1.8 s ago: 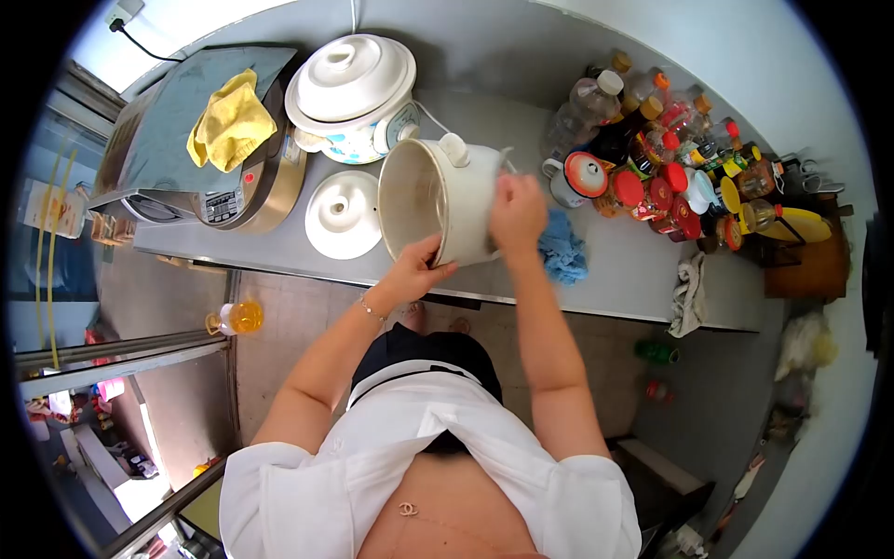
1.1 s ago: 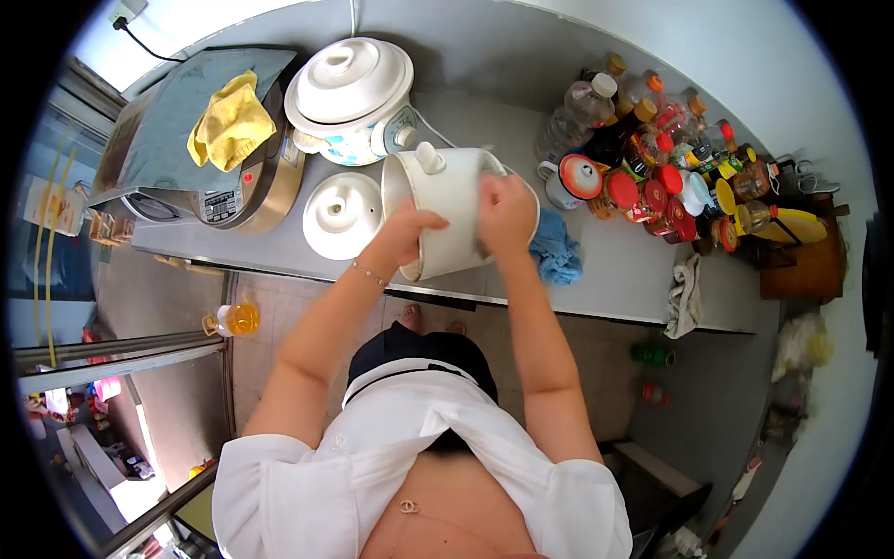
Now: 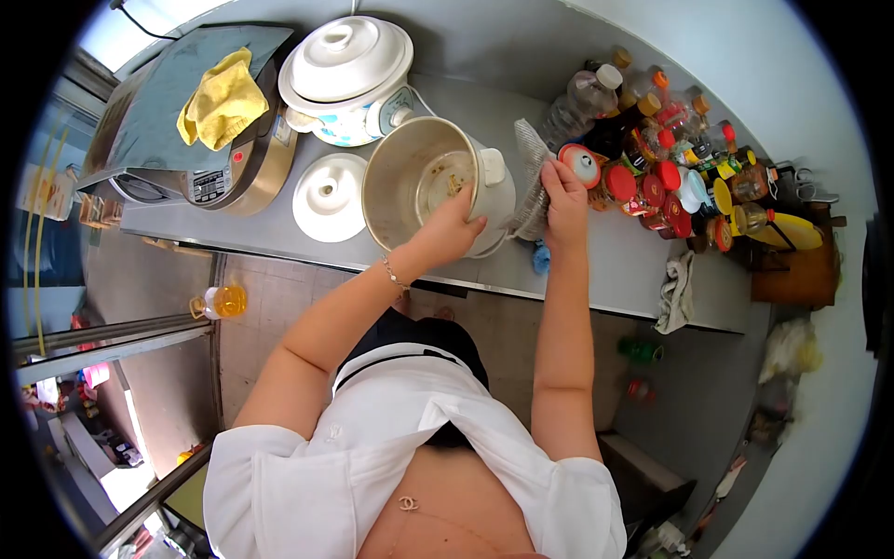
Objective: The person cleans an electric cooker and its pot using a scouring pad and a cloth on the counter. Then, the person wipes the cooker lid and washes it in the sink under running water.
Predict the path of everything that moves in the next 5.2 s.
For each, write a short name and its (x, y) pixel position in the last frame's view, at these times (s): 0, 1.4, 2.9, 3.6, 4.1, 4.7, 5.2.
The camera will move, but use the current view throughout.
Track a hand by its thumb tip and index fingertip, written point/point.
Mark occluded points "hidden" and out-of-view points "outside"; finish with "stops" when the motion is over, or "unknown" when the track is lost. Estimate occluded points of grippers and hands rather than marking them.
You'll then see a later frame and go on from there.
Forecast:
silver mesh scouring pad: (532, 179) (498, 185) (483, 193) (500, 178) (503, 177) (491, 157) (480, 145)
left hand: (483, 219)/(481, 188) (484, 232)/(493, 202) (463, 224)/(474, 198) (482, 233)/(479, 231) (469, 240)/(457, 240) stops
right hand: (547, 165)/(538, 157) (504, 154)/(502, 148) (472, 211)/(474, 191) (503, 192)/(514, 175) (501, 167)/(515, 176) (493, 135)/(505, 145) (475, 118)/(488, 127)

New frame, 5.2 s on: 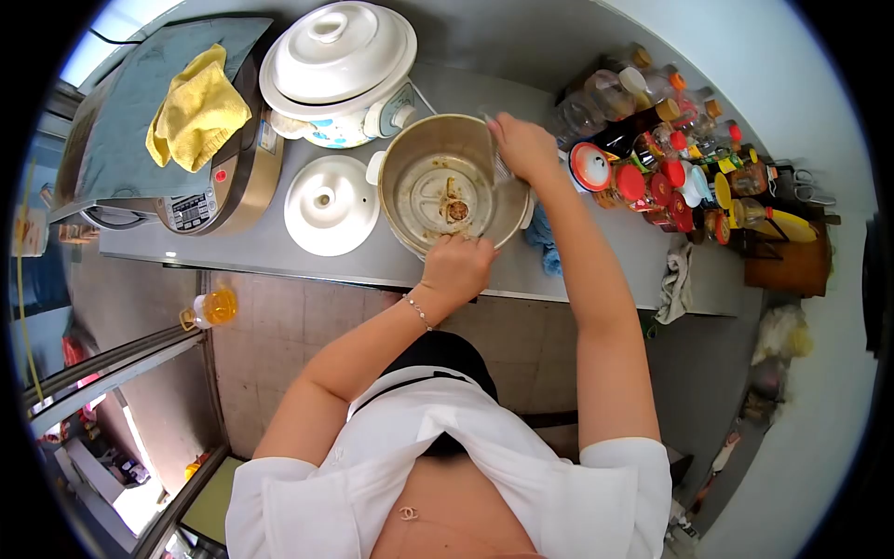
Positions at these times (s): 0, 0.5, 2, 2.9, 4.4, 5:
white electric cooker base: (455, 186) (454, 186) (460, 195) (471, 189) (470, 194) (473, 196)
silver mesh scouring pad: (497, 151) hidden (479, 139) (528, 215) (520, 216) (516, 248)
left hand: (496, 255)/(480, 259) (492, 257)/(478, 258) (482, 272)/(464, 272) (487, 268)/(472, 260) (463, 264)/(439, 258) (468, 262)/(445, 259)
right hand: (493, 123)/(504, 131) (495, 134)/(507, 141) (448, 125)/(456, 126) (537, 217)/(533, 203) (537, 207)/(527, 199) (532, 209)/(522, 204)

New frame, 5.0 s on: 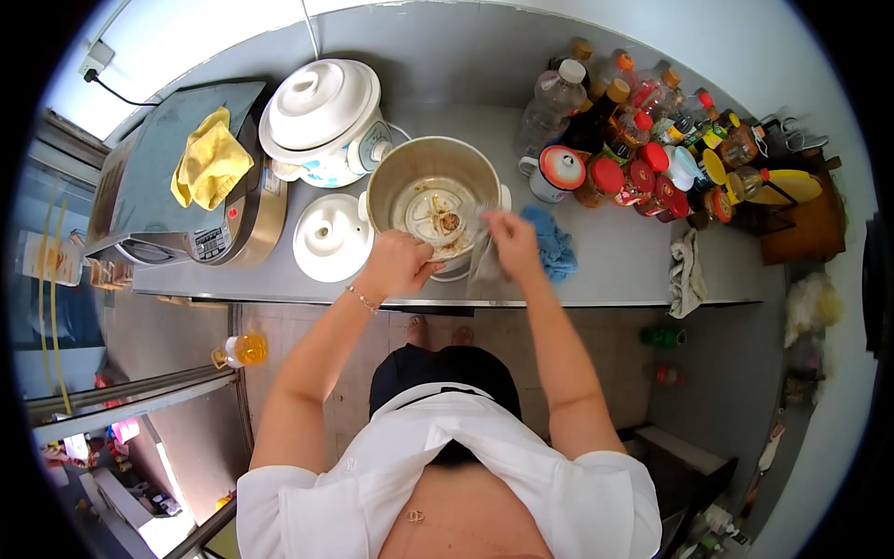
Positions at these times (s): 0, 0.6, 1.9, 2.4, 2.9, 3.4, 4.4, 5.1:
white electric cooker base: (434, 205) (431, 210) (411, 217) (410, 214) (406, 218) (403, 213) stops
silver mesh scouring pad: (486, 249) (486, 201) (432, 272) (462, 251) (465, 248) (444, 254) (419, 264) (501, 244)
left hand: (439, 266)/(416, 264) (466, 268)/(446, 267) (425, 283)/(403, 279) (426, 278)/(406, 276) (411, 275)/(397, 267) (402, 269)/(387, 266) (408, 268)/(390, 267) (415, 265)/(410, 253)
right hand: (493, 210)/(486, 208) (494, 192)/(486, 188) (445, 272)/(439, 261) (470, 240)/(467, 233) (476, 230)/(471, 224) (457, 245)/(454, 235) (430, 260)/(426, 250) (537, 217)/(530, 207)

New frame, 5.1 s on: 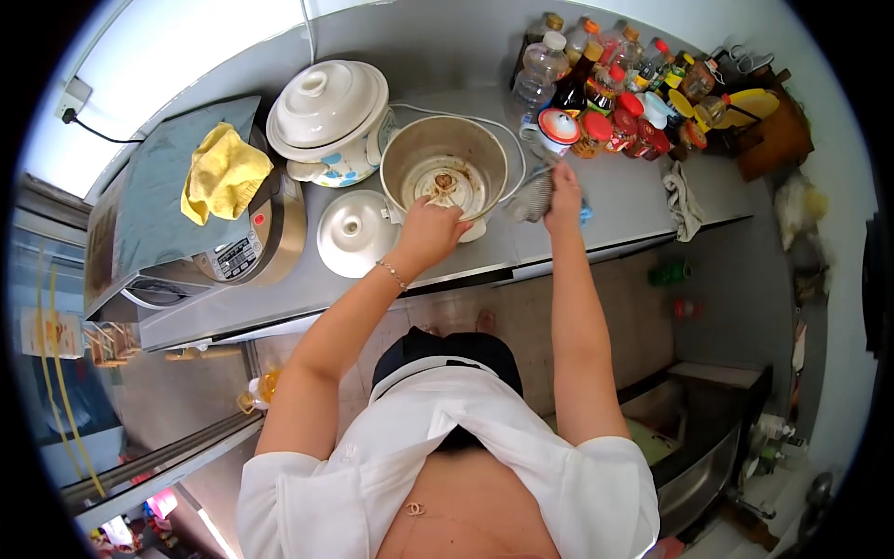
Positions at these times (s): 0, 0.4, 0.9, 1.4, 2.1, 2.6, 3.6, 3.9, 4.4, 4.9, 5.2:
white electric cooker base: (444, 175) (444, 180) (445, 180) (443, 178) (453, 182) (463, 182) (485, 175) (475, 176) (475, 164) (471, 163) (467, 164)
silver mesh scouring pad: (532, 196) (533, 202) (459, 225) (476, 222) (546, 195) (510, 228) (524, 180) (506, 148) (502, 151) (518, 148) (512, 153)
left hand: (467, 225)/(458, 216) (433, 231)/(424, 221) (438, 231)/(425, 227) (436, 234)/(423, 229) (448, 230)/(437, 227) (492, 232)/(481, 228) (519, 175)/(506, 176) (482, 178)/(477, 185) (478, 163)/(474, 178) stops
right hand: (559, 165)/(549, 158) (534, 195)/(534, 183) (465, 236)/(448, 221) (485, 220)/(468, 213) (557, 183)/(557, 179) (507, 234)/(512, 219) (521, 189)/(522, 175) (508, 163)/(500, 144) (497, 173)/(491, 155) (523, 123)/(518, 123) (509, 145)/(509, 140)

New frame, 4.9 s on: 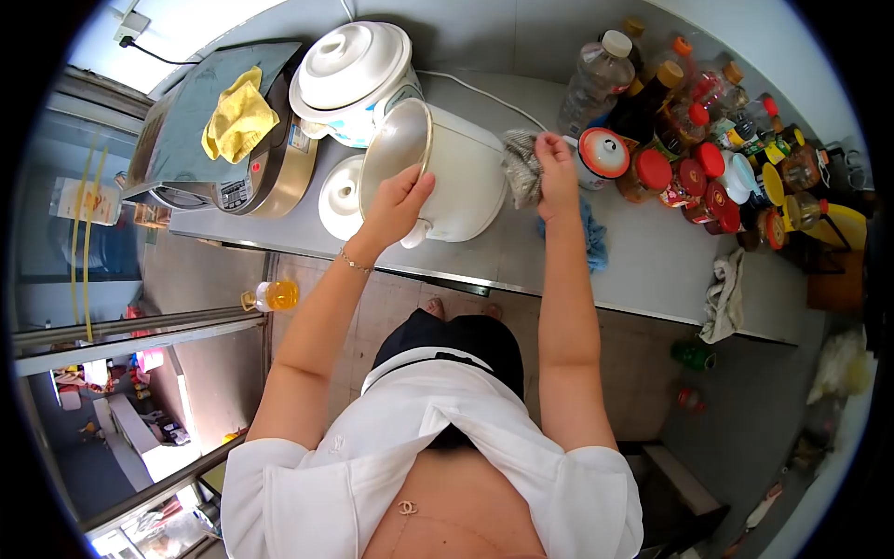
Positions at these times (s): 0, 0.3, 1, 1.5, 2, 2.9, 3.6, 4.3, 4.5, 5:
white electric cooker base: (434, 172) (432, 172) (423, 170) (434, 177) (444, 188) (440, 190) (437, 187) (444, 187) (444, 191) (457, 182)
silver mesh scouring pad: (522, 165) (518, 168) (466, 174) (530, 152) (462, 149) (436, 139) (430, 141) (413, 183) (428, 137) (442, 172)
left hand: (432, 174)/(429, 189) (433, 175)/(433, 184) (431, 176)/(431, 188) (449, 199)/(449, 207) (433, 195)/(441, 193) (435, 198)/(440, 176) (427, 203)/(435, 181) (433, 204)/(435, 178) (434, 206)/(440, 181) (424, 181)/(439, 171)
right hand: (539, 137)/(534, 136) (516, 157)/(522, 152) (475, 176)/(472, 167) (512, 165)/(512, 154) (466, 152)/(462, 140) (431, 140)/(442, 137) (421, 150)/(433, 148) (413, 169)/(418, 170) (426, 134)/(432, 134) (440, 168)/(446, 168)

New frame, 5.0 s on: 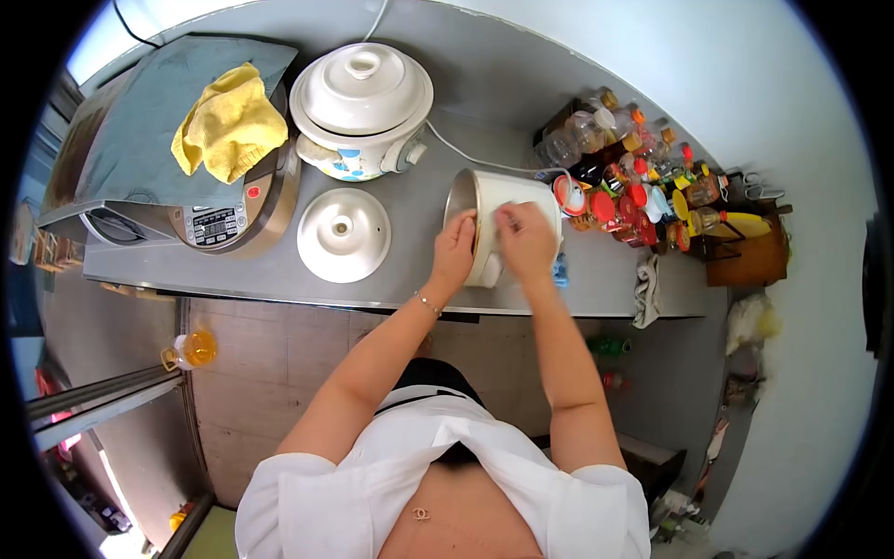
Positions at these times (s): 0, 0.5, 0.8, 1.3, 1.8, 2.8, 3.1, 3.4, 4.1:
white electric cooker base: (501, 226) (514, 224) (514, 221) (512, 222) (513, 222) (503, 228) (503, 219) (500, 207) (496, 205)
silver mesh scouring pad: (508, 219) (515, 228) (509, 232) (513, 226) (524, 221) (591, 268) (591, 275) stops
blue cloth: (560, 271) (560, 271) (560, 271) (560, 271) (560, 271) (560, 271) (560, 271) (550, 253) (555, 207)
left hand: (470, 224)/(479, 215) (507, 251)/(507, 213) (502, 247)/(506, 218) (502, 249)/(505, 222) (503, 251)/(503, 225) (486, 236)/(491, 216) (501, 228)/(504, 210) (511, 239)/(517, 224) (513, 265)/(510, 261)
right hand: (500, 215)/(501, 215) (504, 222)/(507, 219) (508, 210)/(512, 208) (504, 219)/(507, 216) (520, 209)/(522, 208) (608, 253)/(606, 248) (590, 263)/(609, 268) (542, 270)/(552, 266) (524, 221)/(539, 214)

